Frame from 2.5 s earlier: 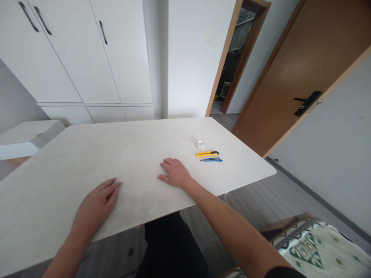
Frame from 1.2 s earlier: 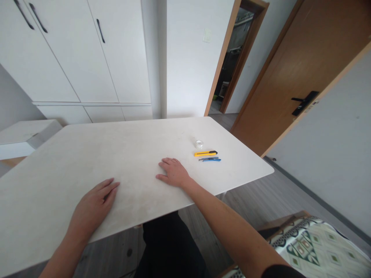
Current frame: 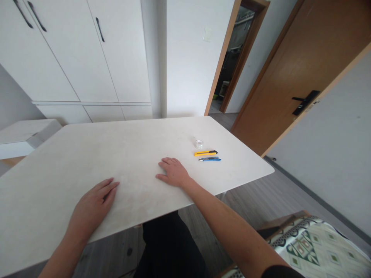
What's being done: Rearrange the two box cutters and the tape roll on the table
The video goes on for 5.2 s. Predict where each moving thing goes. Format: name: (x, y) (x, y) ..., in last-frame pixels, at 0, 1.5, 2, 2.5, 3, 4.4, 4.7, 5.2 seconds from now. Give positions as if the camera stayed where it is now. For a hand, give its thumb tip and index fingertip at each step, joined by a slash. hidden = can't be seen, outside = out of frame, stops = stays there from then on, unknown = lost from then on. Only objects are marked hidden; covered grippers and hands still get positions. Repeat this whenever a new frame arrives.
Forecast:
yellow box cutter: (206, 153) (206, 153) (206, 153) (199, 152) (188, 140) (74, 151) (44, 177) (47, 177)
blue box cutter: (210, 159) (210, 159) (205, 157) (203, 153) (192, 137) (81, 148) (47, 170) (43, 172)
right hand: (156, 177)/(158, 165) (175, 176)/(171, 174) (212, 157)/(208, 157) (208, 156)/(205, 154) (190, 145)/(192, 142) (73, 158)/(88, 151) (55, 174)/(49, 171) (57, 166)/(39, 170)

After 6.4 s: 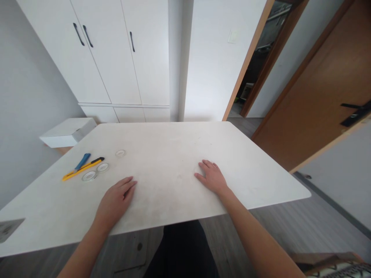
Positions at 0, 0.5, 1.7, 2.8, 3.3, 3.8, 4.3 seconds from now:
right hand: (196, 174)/(199, 164) (196, 174)/(199, 164) (197, 174)/(199, 164) (196, 174)/(199, 164) (197, 173)/(199, 164) (187, 167)/(188, 164) (120, 158)/(116, 150)

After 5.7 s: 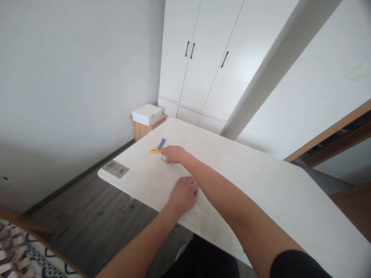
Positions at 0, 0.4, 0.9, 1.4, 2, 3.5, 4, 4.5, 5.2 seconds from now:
clear tape roll: (164, 158) (163, 159) hidden hidden hidden (235, 190) (235, 190) hidden hidden
clear tape roll: hidden hidden hidden hidden hidden hidden (265, 211) (288, 218) (322, 229)
right hand: (167, 161)/(163, 154) (165, 162)/(160, 157) (164, 164)/(159, 157) (164, 164)/(159, 158) (174, 165)/(171, 158) (267, 226)/(265, 208) (261, 218)/(258, 201) (236, 200)/(231, 188) (322, 239)/(315, 221)

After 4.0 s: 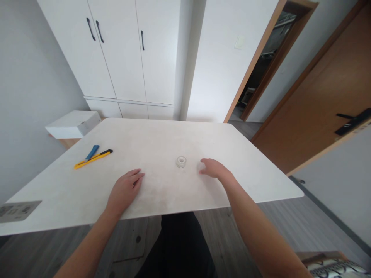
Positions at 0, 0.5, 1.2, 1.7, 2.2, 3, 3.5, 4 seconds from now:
yellow box cutter: (94, 159) (94, 159) (94, 159) (94, 159) (94, 159) (96, 159) (142, 158) (241, 173)
clear tape roll: (201, 166) (216, 163) (236, 158) stops
right hand: (200, 172)/(198, 161) (181, 169)/(176, 161) (237, 164)/(233, 155) (235, 169)/(237, 158) (207, 178)/(206, 177) (103, 160)/(101, 158) (151, 159)/(149, 160) (251, 175)/(243, 172)

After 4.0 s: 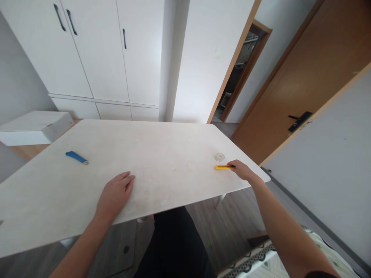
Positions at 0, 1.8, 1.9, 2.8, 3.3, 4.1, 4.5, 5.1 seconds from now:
blue box cutter: (77, 158) (71, 152) (85, 153) (228, 174) stops
right hand: (232, 168)/(226, 166) (77, 158)/(78, 158) (84, 155)/(85, 154) (234, 172)/(236, 172) (185, 169)/(184, 164) (170, 177)/(171, 165) stops

